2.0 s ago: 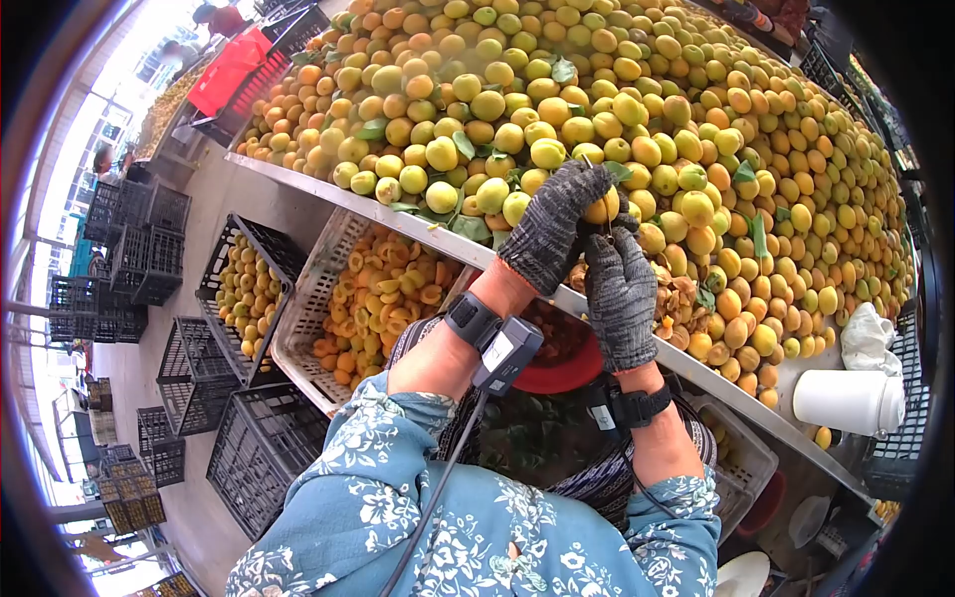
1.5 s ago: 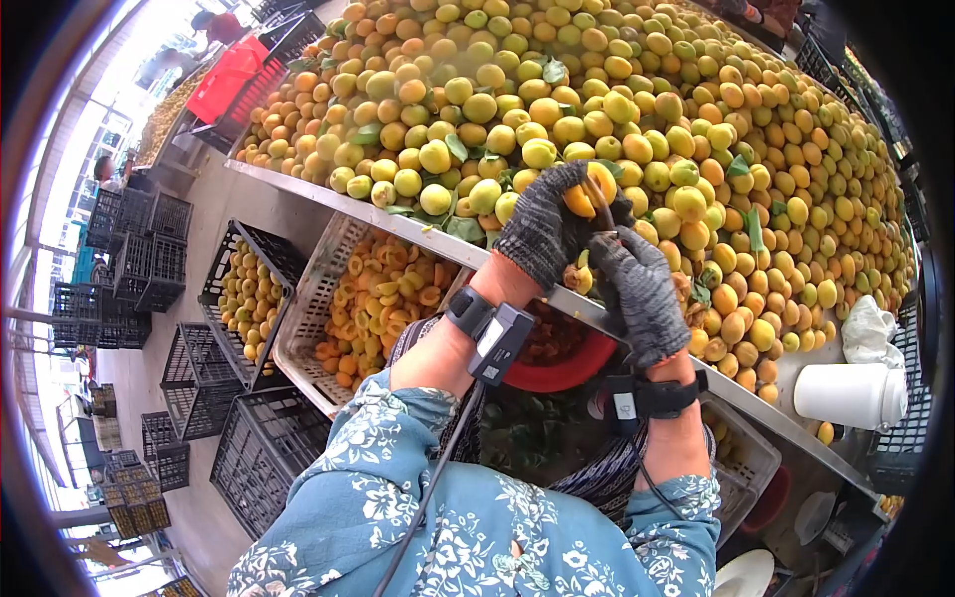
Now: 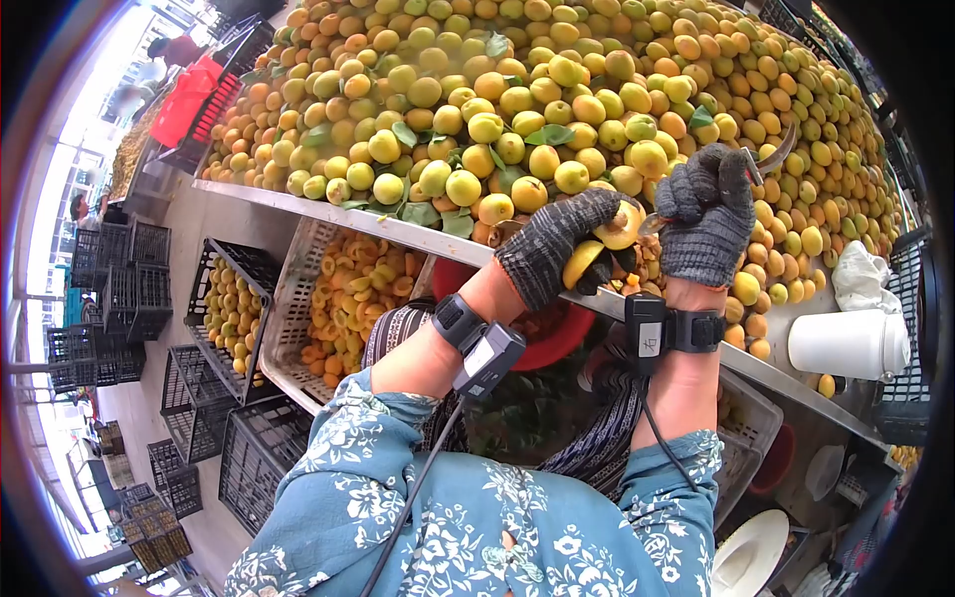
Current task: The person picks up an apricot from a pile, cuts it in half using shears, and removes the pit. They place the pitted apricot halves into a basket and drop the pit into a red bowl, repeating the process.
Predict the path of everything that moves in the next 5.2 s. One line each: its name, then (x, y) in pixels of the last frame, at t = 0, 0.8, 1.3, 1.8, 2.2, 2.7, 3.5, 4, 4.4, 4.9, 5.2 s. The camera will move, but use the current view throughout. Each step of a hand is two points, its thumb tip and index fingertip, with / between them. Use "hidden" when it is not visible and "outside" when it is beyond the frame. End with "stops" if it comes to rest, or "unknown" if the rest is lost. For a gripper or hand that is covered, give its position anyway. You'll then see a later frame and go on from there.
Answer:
curved knife with red handle: (751, 169) (758, 172) (753, 173) (746, 169) (741, 171) (762, 181) (687, 165) (637, 206) (645, 176) (600, 150) (582, 146)
yellow-orange apricot: (606, 237) (623, 252) (617, 247) (613, 248) (611, 246) (608, 226) (569, 197) (533, 177) (429, 159) (296, 288) hidden
left hand: (606, 233)/(624, 210) (628, 252)/(641, 225) (620, 241)/(634, 217) (620, 214)/(631, 219) (632, 257)/(640, 217) (624, 217)/(628, 200) (562, 159)/(593, 177) (502, 127)/(557, 144) (399, 117)/(435, 125) (280, 266)/(296, 266) (255, 229)/(255, 225)
right hand: (735, 158)/(719, 170) (705, 150)/(702, 154) (722, 151)/(713, 176) (712, 152)/(703, 171) (718, 149)/(705, 177) (743, 159)/(724, 168) (648, 161)/(647, 167) (603, 242)/(599, 228) (610, 190)/(604, 182) (562, 169)/(566, 162) (545, 162)/(553, 155)

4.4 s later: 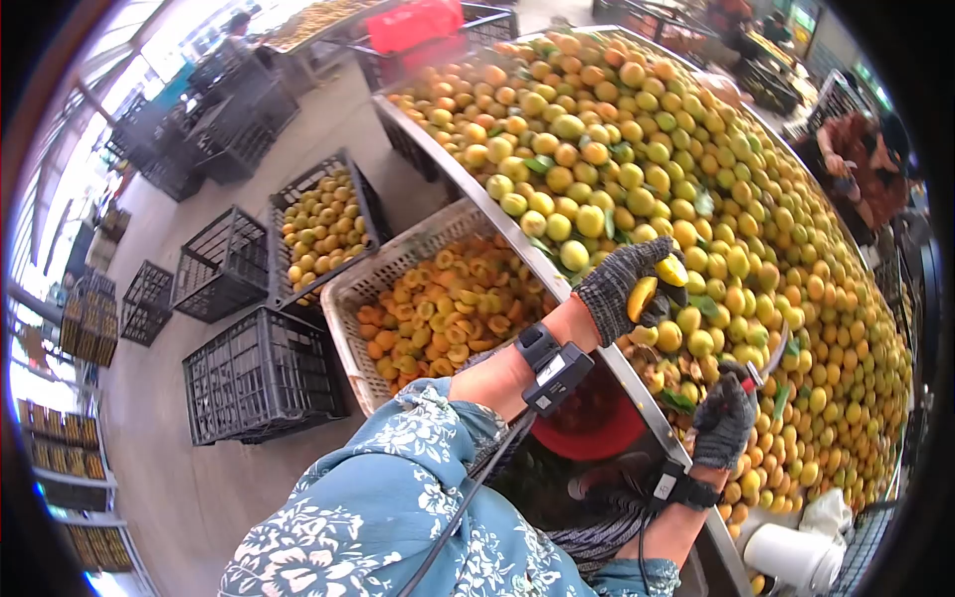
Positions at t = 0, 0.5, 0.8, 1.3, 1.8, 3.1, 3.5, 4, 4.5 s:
curved knife with red handle: (754, 379) (743, 349) (734, 337) (729, 325) (725, 317) (741, 334) (744, 335) (756, 342) (735, 337)
yellow-orange apricot: (658, 282) (440, 268) hidden hidden hidden hidden hidden hidden hidden
yellow apricot: hidden hidden hidden (480, 151) (668, 192) (747, 297) (753, 312) (763, 323) (747, 308)
left hand: (661, 239)/(677, 264) (441, 240)/(452, 251) (436, 190)/(435, 186) (488, 164)/(473, 146) (671, 204)/(682, 179) (750, 305)/(754, 283) (757, 327)/(758, 301) (769, 330)/(770, 314) (750, 307)/(750, 304)
right hand: (731, 375)/(726, 366) (716, 345)/(717, 339) (707, 332)/(711, 328) (701, 320)/(704, 318) (710, 317)/(712, 309) (736, 346)/(728, 341) (736, 347)/(730, 340) (744, 352)/(736, 349) (716, 358)/(718, 346)

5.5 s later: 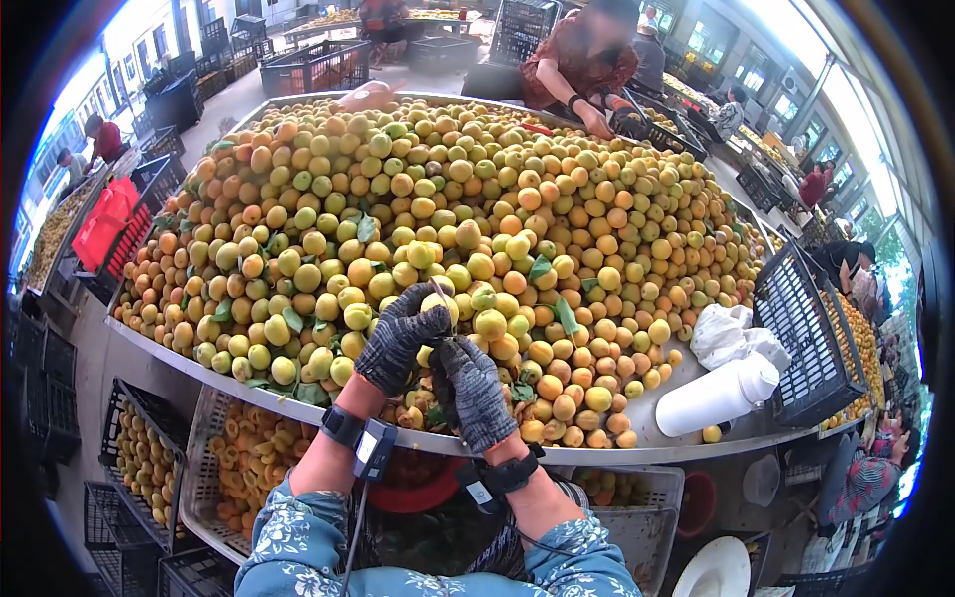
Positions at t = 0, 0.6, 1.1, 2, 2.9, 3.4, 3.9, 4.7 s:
curved knife with red handle: (452, 327) (443, 333) (450, 329) (514, 311) (556, 312) (554, 309) (556, 310) (562, 311)
yellow apricot: (439, 310) (423, 298) (439, 318) (506, 303) (559, 291) (555, 289) (558, 292) (566, 293)
left hand: (445, 311)/(449, 295) (427, 296)/(433, 292) (439, 309)/(450, 313) (513, 296)/(513, 288) (509, 173)/(513, 182) (510, 183)/(513, 194) (517, 188)/(522, 198) (532, 225)/(526, 221)
right hand: (444, 353)/(434, 351) (443, 351)/(431, 354) (437, 351)/(428, 357) (505, 336)/(492, 337) (551, 322)/(537, 323) (558, 316)/(535, 325) (558, 319)/(540, 327) (562, 319)/(545, 326)

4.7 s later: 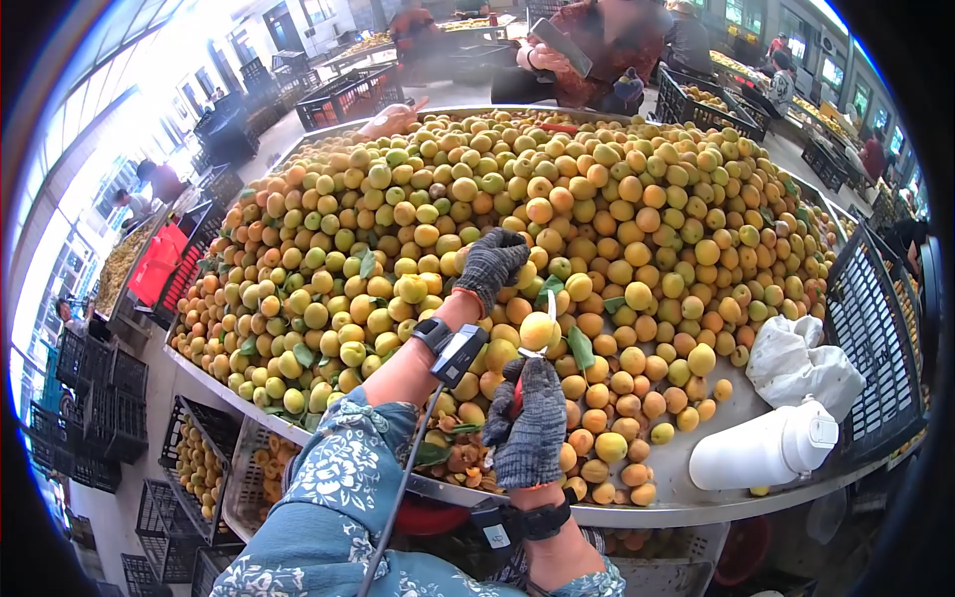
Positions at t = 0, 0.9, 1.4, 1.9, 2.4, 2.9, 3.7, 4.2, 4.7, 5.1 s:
curved knife with red handle: (534, 354) (546, 355) (553, 355) (564, 357) stops
yellow apricot: (540, 331) (551, 333) (557, 334) (571, 335) stops
left hand: (528, 244)/(524, 240) (528, 247)/(523, 243) (539, 214)/(536, 221) (555, 211)/(549, 198) (571, 170)/(552, 134) (576, 172)/(554, 152) (572, 201)/(566, 198) (557, 215)/(551, 216) (554, 237)/(551, 237) (554, 239)/(551, 239)

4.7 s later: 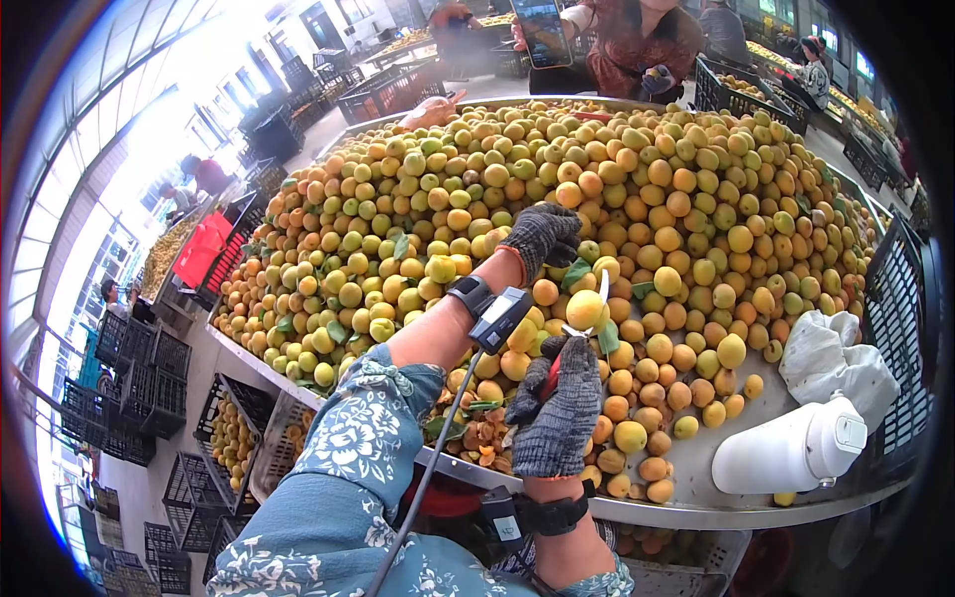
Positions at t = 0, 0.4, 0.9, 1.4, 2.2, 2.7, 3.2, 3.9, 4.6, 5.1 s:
curved knife with red handle: (577, 331) (575, 332) (573, 332) (569, 332) (570, 332) (544, 319) (399, 360) (368, 389) stops
yellow apricot: (586, 310) (584, 310) (581, 311) (578, 311) (579, 311) (552, 293) (402, 331) (353, 373) (325, 350) (338, 347)
left hand: (578, 218)/(576, 218) (577, 220)/(576, 220) (578, 224)/(576, 225) (576, 226)/(577, 227) (577, 225)/(576, 226) (481, 288)/(491, 283) (402, 362)/(404, 333) (338, 373)/(369, 352) (314, 354)/(333, 330) (315, 345)/(349, 327)
right hand: (584, 343)/(552, 346) (582, 342)/(551, 347) (579, 342)/(547, 346) (573, 341)/(546, 347) (573, 341)/(543, 348) (548, 332)/(522, 335) (402, 370)/(395, 367) (371, 402)/(368, 405) (358, 399)/(360, 400) (360, 394)/(361, 396)

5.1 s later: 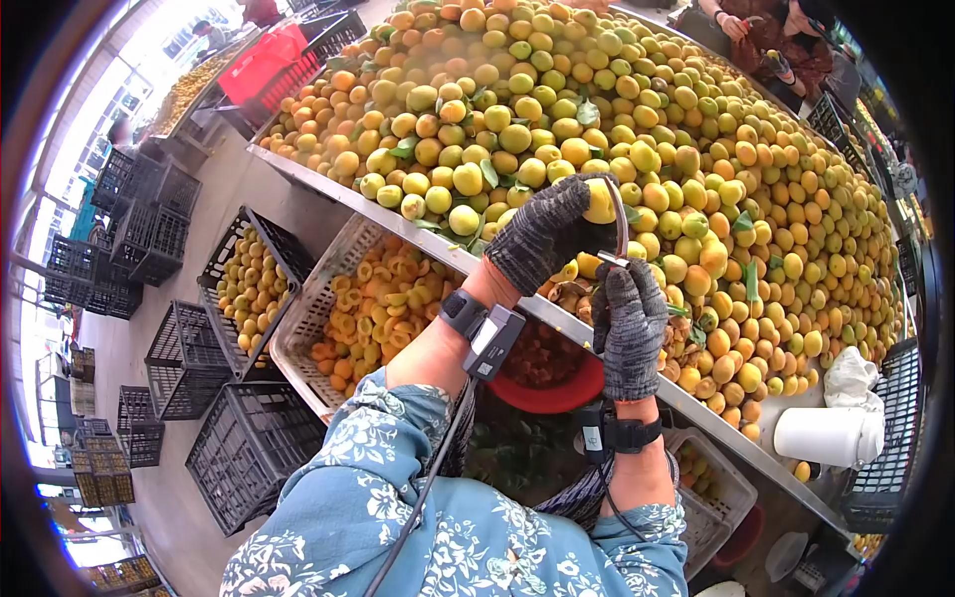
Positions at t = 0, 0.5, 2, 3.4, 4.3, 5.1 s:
curved knife with red handle: (615, 258) (612, 257) (633, 239) (633, 251) (661, 255) (756, 263)
yellow apricot: (598, 200) (602, 204) (626, 221) (625, 228) (602, 226) hidden
left hand: (579, 186)/(608, 181) (576, 191)/(597, 190) (635, 212)/(641, 205) (614, 211)/(625, 202) (606, 200)/(620, 206) (686, 246)/(659, 219)
right hand: (617, 267)/(605, 268) (613, 269)/(602, 266) (624, 255)/(612, 252) (622, 269)/(618, 261) (670, 264)/(653, 265) (733, 258)/(735, 259)

